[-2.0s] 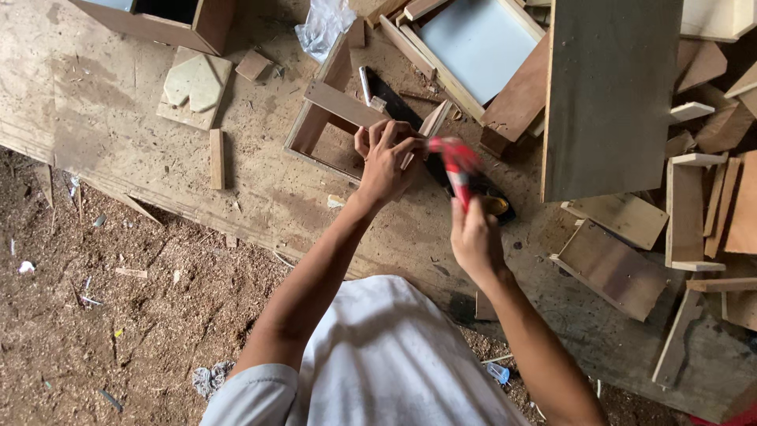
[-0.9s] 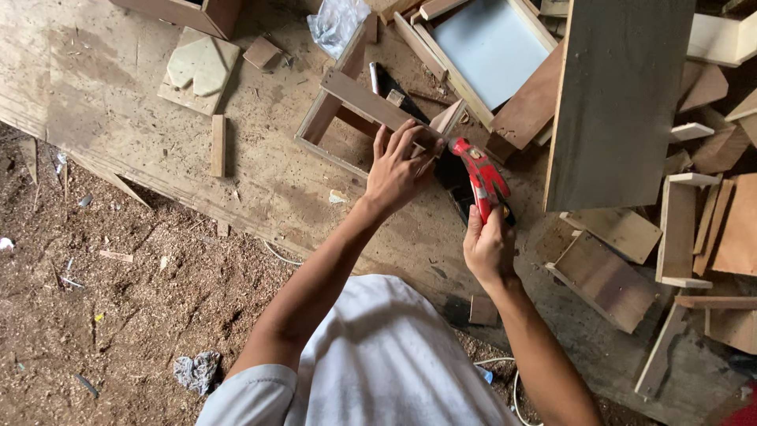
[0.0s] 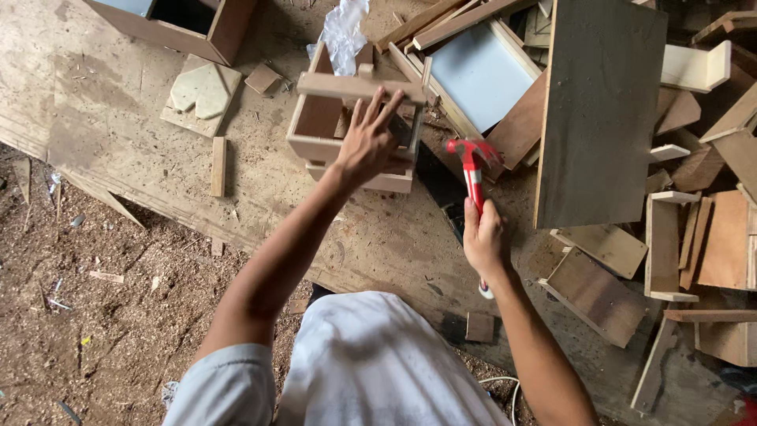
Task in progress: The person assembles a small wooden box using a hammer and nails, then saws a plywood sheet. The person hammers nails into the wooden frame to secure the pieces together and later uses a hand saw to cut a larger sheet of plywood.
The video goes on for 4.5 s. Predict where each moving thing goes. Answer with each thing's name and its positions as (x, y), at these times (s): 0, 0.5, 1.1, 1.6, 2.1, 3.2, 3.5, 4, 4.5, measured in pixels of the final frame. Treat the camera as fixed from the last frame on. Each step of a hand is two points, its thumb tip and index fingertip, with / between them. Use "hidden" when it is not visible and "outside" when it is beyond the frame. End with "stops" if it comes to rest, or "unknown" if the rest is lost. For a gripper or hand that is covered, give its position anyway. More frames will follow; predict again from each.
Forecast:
red claw hammer: (475, 195) (502, 168) (524, 153) (519, 148) (485, 161) (523, 142) (494, 162) (499, 155) (504, 148)
small wooden box frame with cross slats: (357, 124) (389, 132) (392, 126) (390, 124) (394, 123) (394, 122) (396, 121) (394, 122) (391, 125)
left hand: (410, 161)/(384, 154) (412, 162)/(412, 168) (415, 169)/(404, 171) (419, 179)/(409, 167) (419, 163)/(408, 164) (422, 176)/(408, 166) (421, 180)/(410, 168) (422, 187)/(412, 169) (423, 188)/(412, 164)
right hand: (468, 202)/(472, 218) (496, 173)/(499, 187) (511, 171)/(507, 178) (510, 159)/(498, 171) (479, 164)/(482, 180) (517, 162)/(507, 177) (486, 161)/(483, 179) (491, 166)/(490, 181) (501, 160)/(496, 170)

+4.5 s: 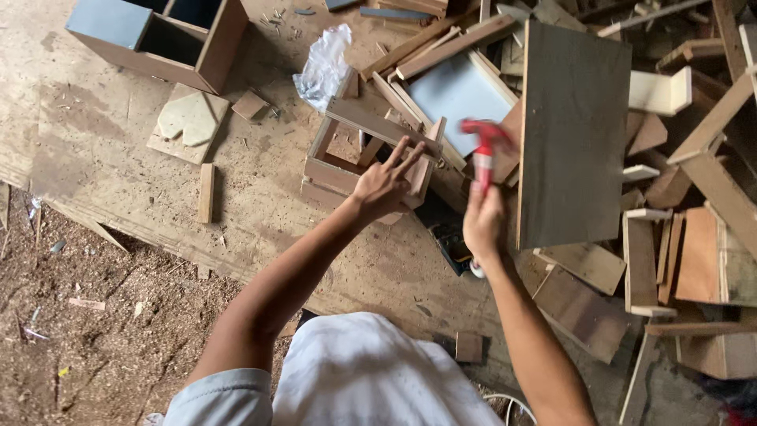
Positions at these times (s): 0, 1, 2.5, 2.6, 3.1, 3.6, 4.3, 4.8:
red claw hammer: (483, 175) (527, 173) (481, 212) (471, 223) (420, 249) (405, 257) (405, 257) (425, 257)
small wooden box frame with cross slats: (371, 154) (371, 154) (373, 162) (372, 170) (344, 178) (337, 176) (334, 193) (341, 199)
left hand: (407, 212)/(395, 190) (407, 210)/(397, 194) (408, 224)/(393, 212) (404, 219)/(402, 213) (287, 134)/(272, 128) (287, 140)/(292, 157) (284, 215)/(273, 191) (324, 259)/(311, 239)
right hand: (479, 182)/(475, 192) (508, 182)/(500, 186) (473, 213)/(466, 227) (464, 224)/(460, 239) (414, 236)/(411, 248) (408, 177)/(397, 176) (376, 242)/(380, 244) (416, 254)/(425, 240)

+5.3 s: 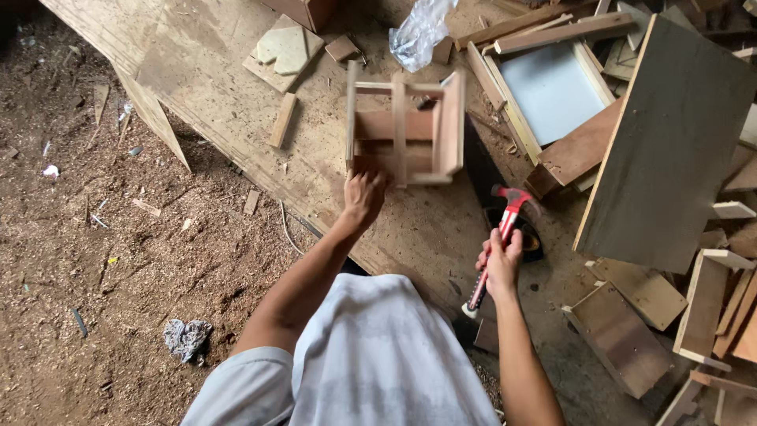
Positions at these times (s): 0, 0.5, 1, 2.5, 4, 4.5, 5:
red claw hammer: (503, 234) (447, 219) (447, 214) (447, 206) (429, 209) (409, 197) (418, 186)
left hand: (379, 185)/(380, 179) (405, 183)/(401, 146) (413, 195)/(401, 147) (406, 183)/(410, 157) (402, 186)/(388, 145) stops
right hand: (495, 229)/(497, 231) (443, 214)/(436, 221) (449, 204)/(441, 215) (449, 200)/(439, 211) (426, 207)/(428, 220) (411, 201)/(418, 193) (419, 192)/(423, 187)

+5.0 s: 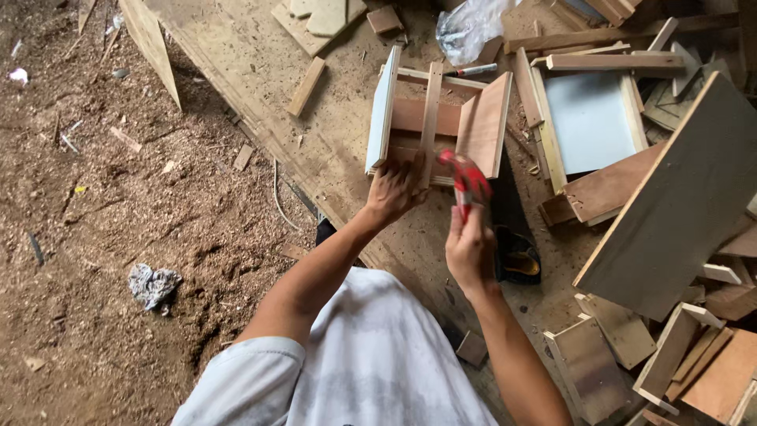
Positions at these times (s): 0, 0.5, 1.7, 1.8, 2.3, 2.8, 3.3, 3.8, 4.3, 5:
red claw hammer: (466, 206) (479, 210) (470, 173) (470, 174) (455, 198) (433, 227) (446, 221) (449, 213) (427, 239) (448, 231)
left hand: (428, 193)/(418, 150) (427, 196)/(416, 151) (432, 192)/(415, 157) (431, 193)/(418, 165) (418, 199)/(413, 152) (418, 183)/(418, 146) (420, 182)/(420, 144) (416, 182)/(419, 147) (409, 190)/(416, 151) (409, 190)/(418, 149)
right hand: (458, 209)/(461, 202) (467, 212)/(472, 215) (464, 175)/(463, 149) (463, 175)/(453, 144) (463, 219)/(465, 187) (423, 243)/(432, 243) (436, 234)/(441, 230) (448, 231)/(453, 231) (422, 254)/(429, 252) (437, 251)/(438, 248)

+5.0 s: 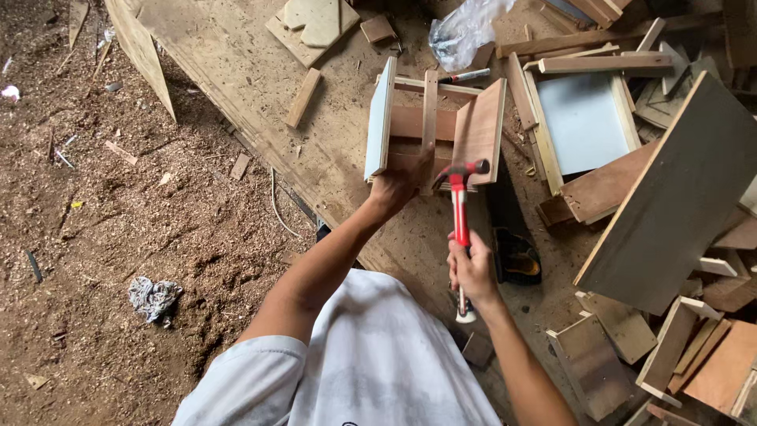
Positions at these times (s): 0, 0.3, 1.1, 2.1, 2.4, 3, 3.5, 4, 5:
red claw hammer: (460, 227) (495, 226) (453, 219) (480, 216) (457, 216) (487, 214) (479, 226) (482, 225) (558, 213)
small wooden box frame with cross slats: (432, 128) (440, 132) (441, 119) (432, 122) (433, 123) (435, 123) (435, 118) (436, 125) (440, 172)
left hand: (417, 188)/(426, 147) (443, 202)/(428, 144) (441, 182)/(431, 134) (430, 201)/(420, 142) (428, 201)/(418, 144) (429, 200)/(421, 143) (426, 195)/(414, 156) (423, 193)/(429, 166) (477, 216)/(467, 209)
right hand: (450, 247)/(451, 244) (482, 230)/(485, 223) (451, 226)/(449, 237) (470, 235)/(471, 221) (453, 226)/(449, 236) (476, 232)/(472, 237) (467, 231)/(469, 246) (473, 235)/(473, 228) (556, 237)/(542, 201)

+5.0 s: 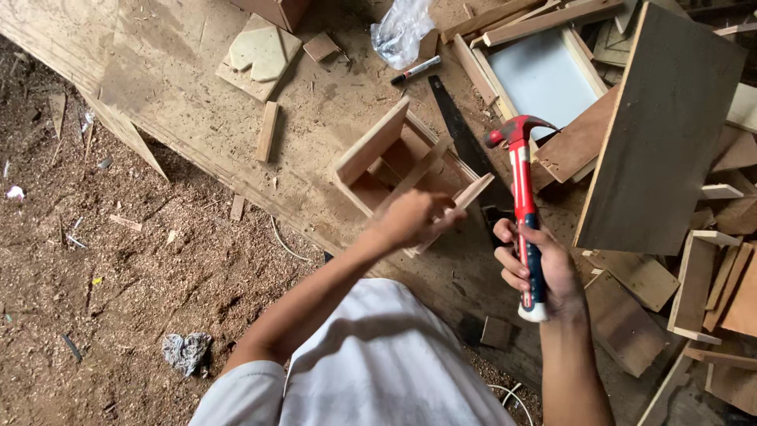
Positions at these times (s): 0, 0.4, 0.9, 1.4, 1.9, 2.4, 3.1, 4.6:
red claw hammer: (524, 204) (521, 196) (498, 168) (476, 160) (466, 156) (460, 100) (448, 117) (438, 103)
small wooden box frame with cross slats: (410, 175) (428, 179) (426, 189) (419, 188) (419, 188) (414, 188) (411, 191) (417, 196)
left hand: (453, 214)/(444, 207) (439, 190)/(431, 190) (433, 195)/(426, 200) (418, 192)/(423, 187) (421, 165)/(433, 178) (418, 168)/(424, 169) (410, 210)/(409, 205) (417, 217)/(419, 209)
right hand: (524, 229)/(508, 193) (532, 220)/(526, 174) (491, 199)/(492, 172) (460, 170)/(471, 156) (499, 100)/(501, 126) (495, 40)/(494, 61) (513, 69)/(504, 99) (483, 68)/(482, 101)

